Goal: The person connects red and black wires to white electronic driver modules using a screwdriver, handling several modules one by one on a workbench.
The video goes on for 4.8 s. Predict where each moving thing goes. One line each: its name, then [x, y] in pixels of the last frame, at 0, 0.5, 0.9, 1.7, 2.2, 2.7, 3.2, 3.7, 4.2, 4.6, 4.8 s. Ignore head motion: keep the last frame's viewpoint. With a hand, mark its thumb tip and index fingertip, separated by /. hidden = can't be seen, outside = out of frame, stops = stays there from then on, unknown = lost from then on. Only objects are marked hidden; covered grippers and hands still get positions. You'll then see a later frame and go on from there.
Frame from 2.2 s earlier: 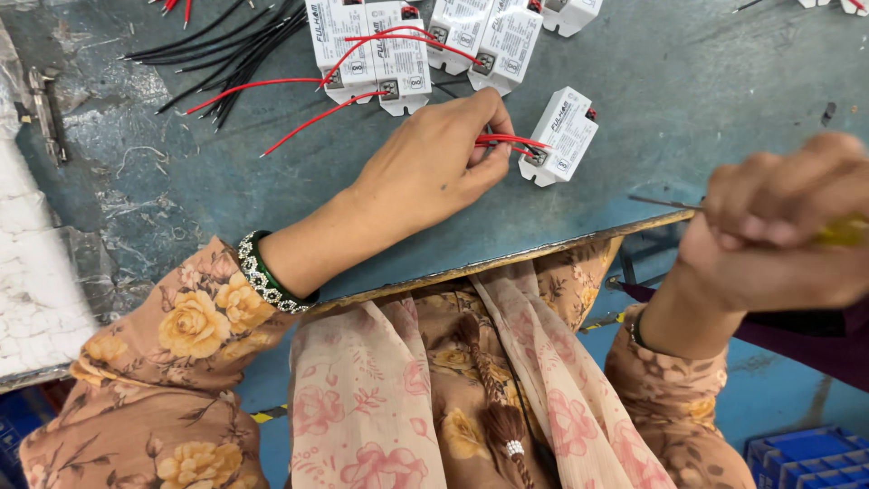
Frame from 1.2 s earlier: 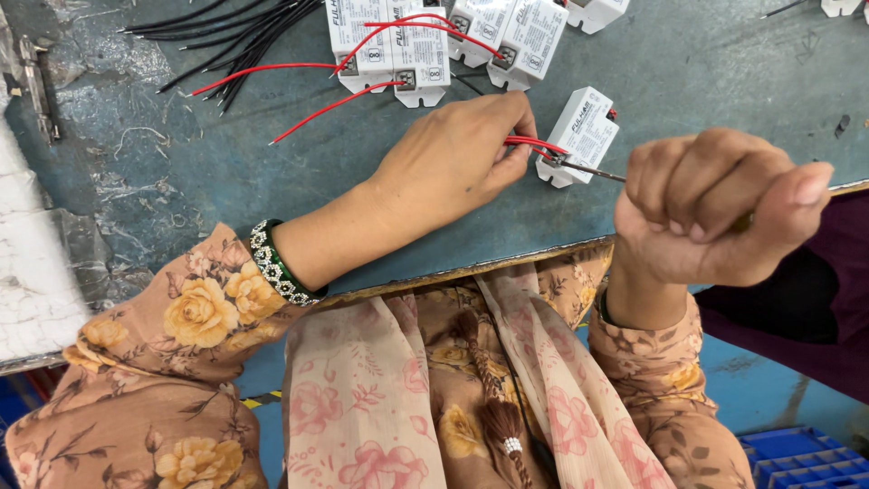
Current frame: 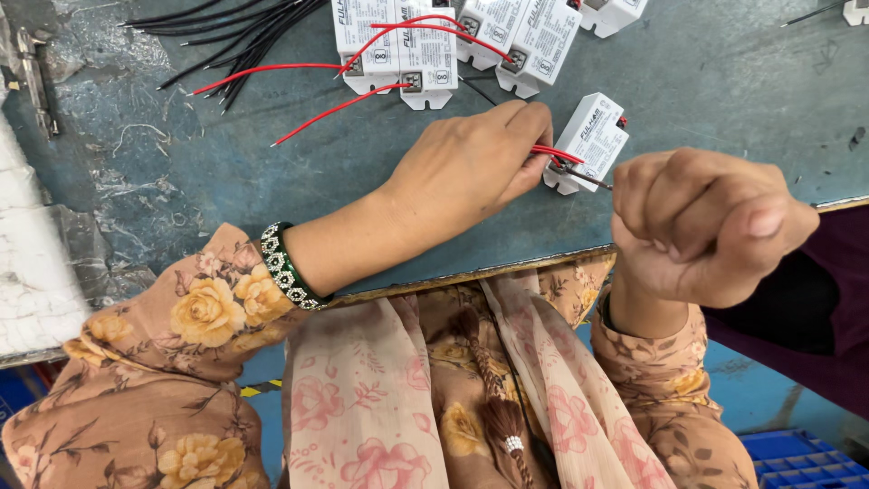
yellow-handled screwdriver: [652, 201] [702, 171] [658, 145] [674, 111] [684, 91] [760, 9] outside outside outside outside outside
white driver module: [587, 143] [587, 143] [635, 117] outside stops
white driver module: hidden hidden hidden hidden [717, 14] outside stops
white driver module: [614, 15] [614, 15] [614, 15] [614, 15] [614, 15] [614, 15] [614, 15] [614, 15] [614, 15] outside outside
small bunch of red wires: [543, 151] [532, 147] [522, 42] [502, 104] [514, 98] [501, 100] [488, 96] [489, 102] [508, 85] [489, 71] [499, 75]
left hand: [546, 161]/[532, 138] [543, 147]/[531, 136] [523, 55]/[507, 49] [502, 112]/[495, 108] [505, 102]/[515, 93] [493, 107]/[500, 94] [487, 106]/[492, 96] [484, 110]/[490, 97] [497, 99]/[498, 91] [487, 85]/[492, 73] [489, 84]/[488, 74]
right hand: [780, 207]/[700, 247] [833, 150]/[769, 157] [596, 155]/[639, 70] unknown

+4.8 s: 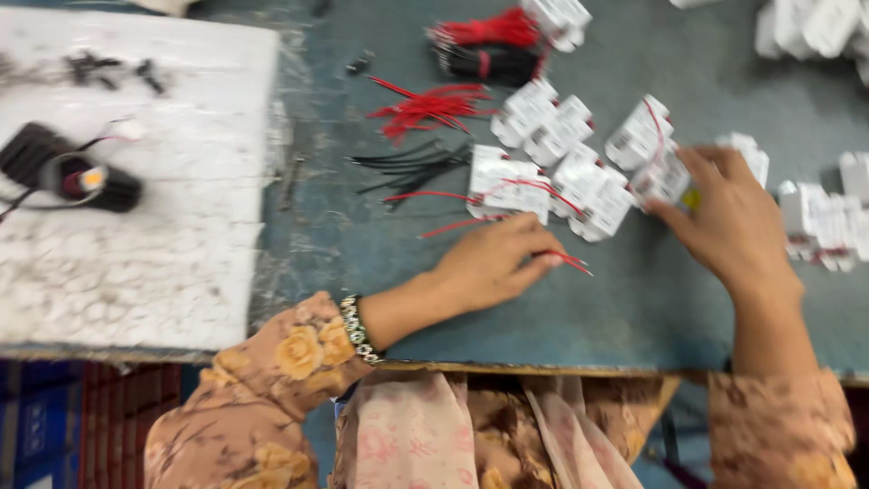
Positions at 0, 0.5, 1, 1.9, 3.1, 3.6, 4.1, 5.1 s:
yellow-handled screwdriver: [695, 200] [712, 313] [837, 383] [764, 358] [587, 370] [657, 358] [653, 359] [759, 385]
white driver module: [661, 179] [656, 277] [662, 287] stops
small bunch of red wires: [563, 257] [582, 276] [596, 298] [592, 287] [550, 289] [401, 103] hidden hidden
left hand: [556, 261]/[557, 255] [571, 282]/[574, 274] [596, 309]/[598, 296] [598, 299]/[597, 289] [536, 284]/[545, 289] [403, 100]/[400, 96] unknown
right hand: [649, 202]/[682, 149] [657, 306]/[692, 256] outside outside/[784, 390] [549, 365]/[567, 363] [614, 338]/[624, 342] [611, 337]/[621, 342] [772, 368]/[746, 382]

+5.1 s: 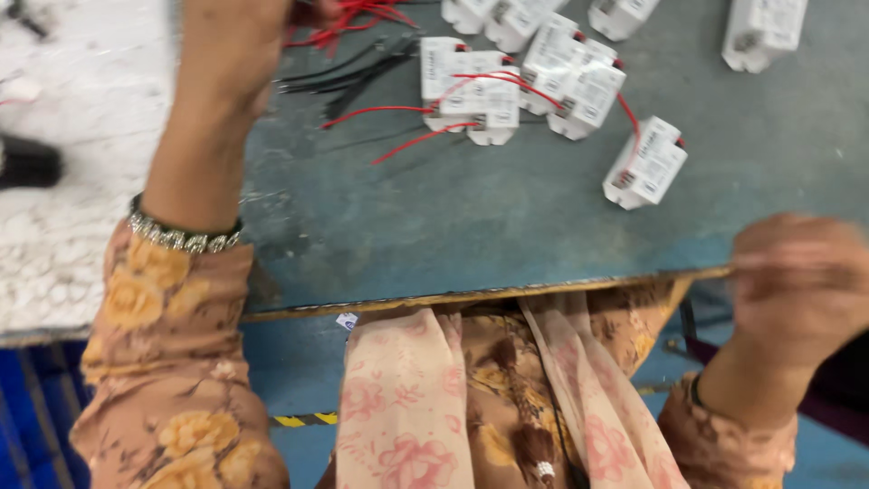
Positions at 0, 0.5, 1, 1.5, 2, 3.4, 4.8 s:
yellow-handled screwdriver: [774, 272] [848, 240] [791, 225] [763, 232] [748, 229] [840, 224] [733, 198]
small bunch of black wires: [301, 14] [575, 176] [589, 170] [606, 176] [609, 178] [603, 164] [600, 172]
left hand: outside/[337, 9] [580, 187]/[580, 169] [596, 183]/[593, 172] [605, 188]/[597, 173] [604, 191]/[598, 176] [606, 180]/[596, 160] [613, 185]/[598, 172]
right hand: [791, 251]/[758, 270] outside outside/[833, 238] outside/[810, 262] [859, 215]/[796, 261] outside [817, 168]/[764, 219]

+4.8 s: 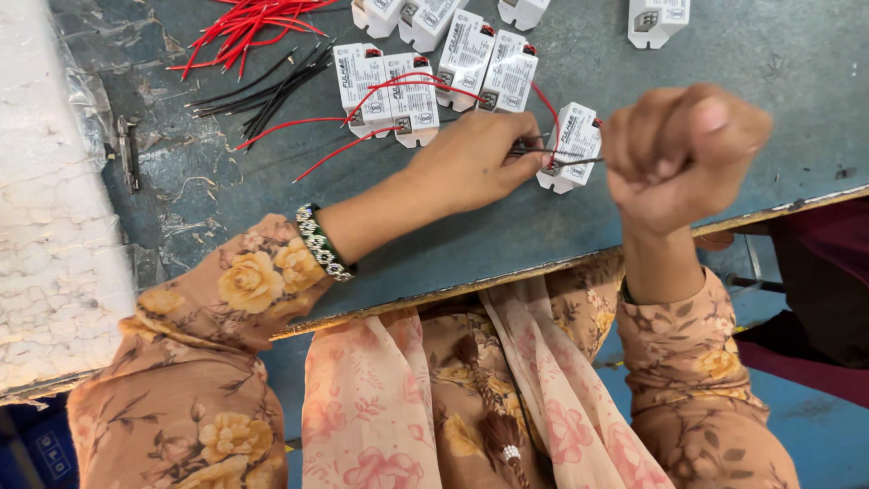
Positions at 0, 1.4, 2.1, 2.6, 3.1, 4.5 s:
yellow-handled screwdriver: [645, 153] [739, 181] [631, 218] [621, 212] [612, 218] [555, 213]
small bunch of black wires: [530, 148] [487, 149] [499, 176] [507, 187] [506, 188] [495, 197]
left hand: [543, 158]/[528, 148] [497, 164]/[496, 148] [495, 186]/[497, 171] [498, 190]/[499, 179] [501, 193]/[499, 179] [490, 202]/[492, 189]
right hand: [707, 116]/[673, 170] [650, 176]/[673, 158] [766, 185]/[664, 239] [746, 185]/[656, 230] [730, 190]/[651, 240] [629, 190]/[588, 236]

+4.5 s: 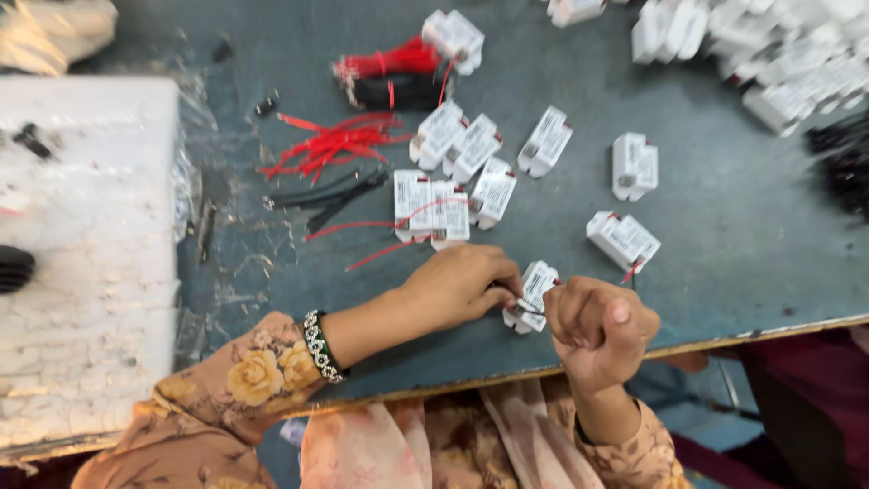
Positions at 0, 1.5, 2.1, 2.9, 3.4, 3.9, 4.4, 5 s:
yellow-handled screwdriver: [570, 318] [632, 284] [632, 322] [703, 206] [615, 168] [603, 174] [591, 193] [672, 274]
white driver module: [634, 166] [634, 166] [634, 166] [634, 166] [603, 174] [583, 174] [585, 188] [655, 280]
white driver module: [532, 296] [591, 255] [587, 275] [708, 183] [725, 184] stops
white driver module: [545, 141] [545, 141] [545, 141] [545, 141] [545, 141] [545, 141] [548, 167] [594, 257]
small bunch of black wires: [517, 299] [431, 179] [437, 184] [439, 190] [452, 197] [452, 200] [439, 208] [475, 252]
left hand: [513, 303]/[515, 292] [423, 187]/[437, 197] [430, 195]/[440, 206] [433, 199]/[442, 209] [442, 207]/[453, 217] [442, 210]/[453, 220] [434, 220]/[440, 226] [467, 257]/[477, 253]
right hand: [631, 306]/[598, 342] [591, 284]/[609, 234] [584, 301]/[568, 262] [699, 205]/[696, 182] [599, 166]/[599, 158] [556, 190]/[585, 131] [536, 190]/[567, 142] [627, 260]/[642, 252]

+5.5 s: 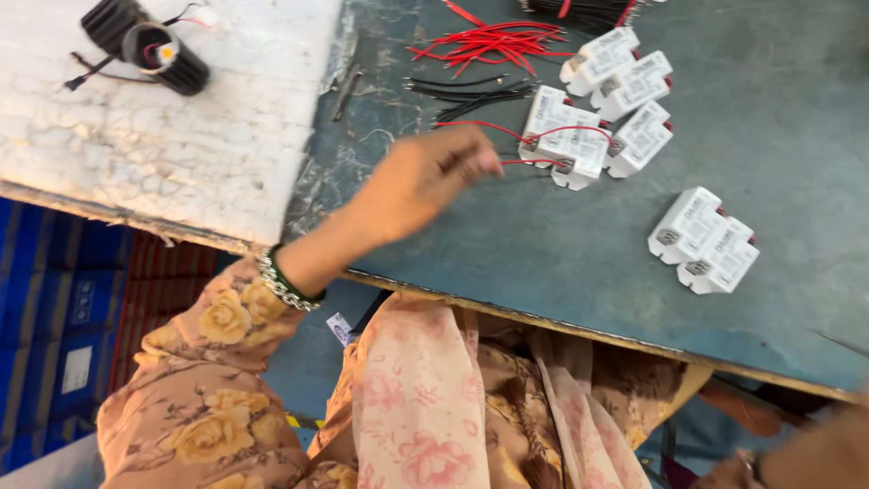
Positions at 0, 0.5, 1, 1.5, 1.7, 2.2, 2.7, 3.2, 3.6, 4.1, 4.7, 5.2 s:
yellow-handled screwdriver: [845, 345] [798, 317] [857, 377] [852, 369] [851, 368] [846, 369] [840, 368] [863, 374] outside outside [839, 339] [812, 333]
small bunch of black wires: [511, 147] [430, 80] hidden hidden hidden hidden hidden hidden hidden hidden hidden hidden
larger bunch of black wires: [472, 95] [472, 95] [472, 95] [516, 105] [516, 110] [478, 96] [470, 96] [485, 108] [683, 229] [716, 255] [712, 263] [713, 270]
left hand: [482, 163]/[484, 163] [432, 92]/[437, 88] [475, 118]/[471, 100] [494, 121]/[484, 101] [487, 118]/[479, 107] [490, 71]/[494, 63] [475, 45]/[476, 57] [486, 81]/[492, 80] [676, 249]/[670, 229] [692, 274]/[683, 256] [684, 282]/[680, 262] [687, 288]/[681, 265]
right hand: outside outside/[846, 337] outside outside outside outside outside outside outside outside outside/[858, 367] outside/[826, 360]

